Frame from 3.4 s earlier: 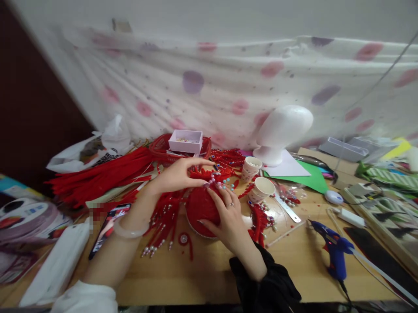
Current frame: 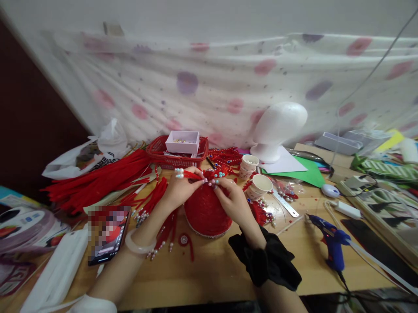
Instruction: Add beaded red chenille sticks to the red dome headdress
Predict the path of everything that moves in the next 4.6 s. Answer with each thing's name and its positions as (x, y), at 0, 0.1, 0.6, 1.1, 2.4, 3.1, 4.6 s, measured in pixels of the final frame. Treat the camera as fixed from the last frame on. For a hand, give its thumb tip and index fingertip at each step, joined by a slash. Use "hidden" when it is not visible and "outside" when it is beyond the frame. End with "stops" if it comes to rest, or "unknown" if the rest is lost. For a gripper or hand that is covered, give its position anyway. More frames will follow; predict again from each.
pair of beaded red chenille sticks: (193, 176) (196, 177) (195, 176) (195, 178) (205, 173) (207, 176) (201, 175)
left hand: (202, 180)/(204, 179) (201, 178)/(204, 177) (205, 179)/(205, 177) (203, 182)/(204, 173) (210, 179)/(208, 169) stops
right hand: (215, 187)/(207, 187) (216, 187)/(207, 184) (213, 192)/(208, 186) (211, 191)/(204, 182) (214, 198)/(208, 190) (214, 200)/(209, 189) (215, 210)/(208, 195)

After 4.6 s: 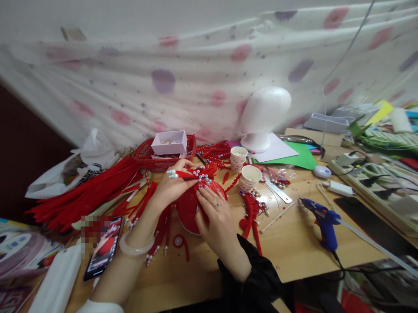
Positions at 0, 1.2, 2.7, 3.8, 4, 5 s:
pair of beaded red chenille sticks: (185, 176) (185, 176) (186, 166) (186, 171) (177, 172) (181, 185)
left hand: (195, 180)/(194, 169) (187, 181)/(191, 170) (193, 168)/(188, 173) (191, 173)/(193, 173) (183, 172)/(185, 173) (199, 192)/(189, 190)
right hand: (201, 209)/(192, 194) (196, 206)/(187, 196) (197, 208)/(187, 196) (197, 208)/(188, 195) (198, 209)/(190, 193) (201, 186)/(201, 179)

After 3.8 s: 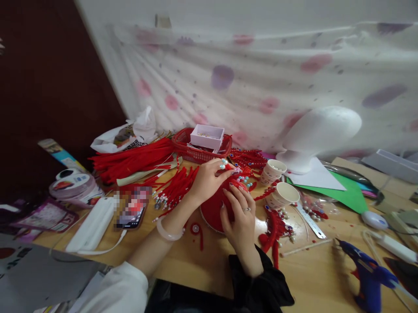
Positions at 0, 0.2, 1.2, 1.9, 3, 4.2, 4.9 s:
pair of beaded red chenille sticks: (229, 167) (221, 165) (216, 178) (230, 176) (243, 165) (250, 169) (295, 243)
left hand: (234, 170)/(236, 171) (227, 167)/(228, 169) (235, 192)/(222, 185) (236, 187)/(234, 187) (237, 195)/(245, 194) (236, 196)/(245, 197) (255, 222)/(258, 214)
right hand: (227, 205)/(224, 190) (227, 206)/(227, 189) (234, 186)/(235, 180) (237, 204)/(235, 213) (237, 180)/(238, 185) (244, 181)/(242, 186) (275, 220)/(270, 221)

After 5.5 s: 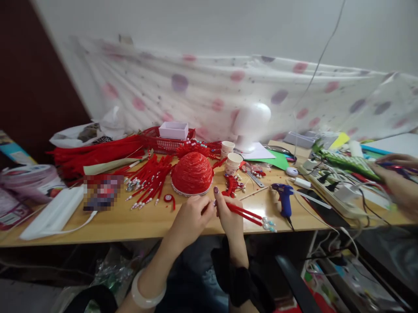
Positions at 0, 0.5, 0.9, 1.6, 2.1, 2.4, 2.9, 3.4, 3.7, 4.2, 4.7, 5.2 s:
pair of beaded red chenille sticks: (243, 213) (227, 224) (233, 208) (218, 215) (215, 222) (222, 220) (228, 214) (227, 202) (230, 201) (226, 217) (210, 191) (196, 160)
left hand: (213, 202)/(209, 214) (205, 201)/(207, 216) (209, 205)/(211, 219) (202, 204)/(203, 210) (204, 202)/(203, 209) (205, 202)/(204, 209) (205, 203)/(206, 210) (204, 204)/(206, 218) (203, 204)/(205, 219) (202, 204)/(203, 218) (187, 189)/(194, 200) (200, 157)/(199, 156)
right hand: (215, 189)/(217, 213) (208, 197)/(211, 217) unknown

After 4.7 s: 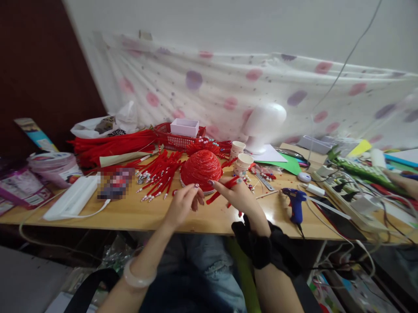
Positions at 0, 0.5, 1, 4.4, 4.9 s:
pair of beaded red chenille sticks: (221, 190) (209, 159) (206, 138) (207, 138) (199, 136)
left hand: (197, 186)/(204, 198) (213, 155)/(213, 155) (210, 134)/(210, 134) (206, 144)/(209, 144) (201, 145)/(202, 139)
right hand: (212, 182)/(222, 195) (202, 173)/(213, 178) (206, 156)/(209, 169) unknown

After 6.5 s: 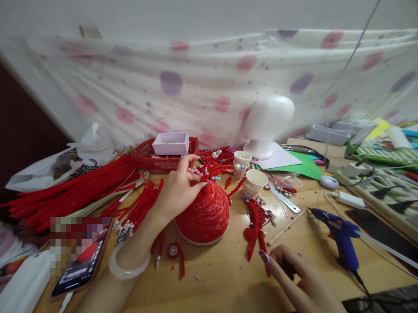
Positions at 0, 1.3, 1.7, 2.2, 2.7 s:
right hand: (265, 255)/(274, 275) (275, 242)/(281, 259) (243, 212)/(249, 230) (232, 218)/(239, 235) (236, 215)/(241, 232)

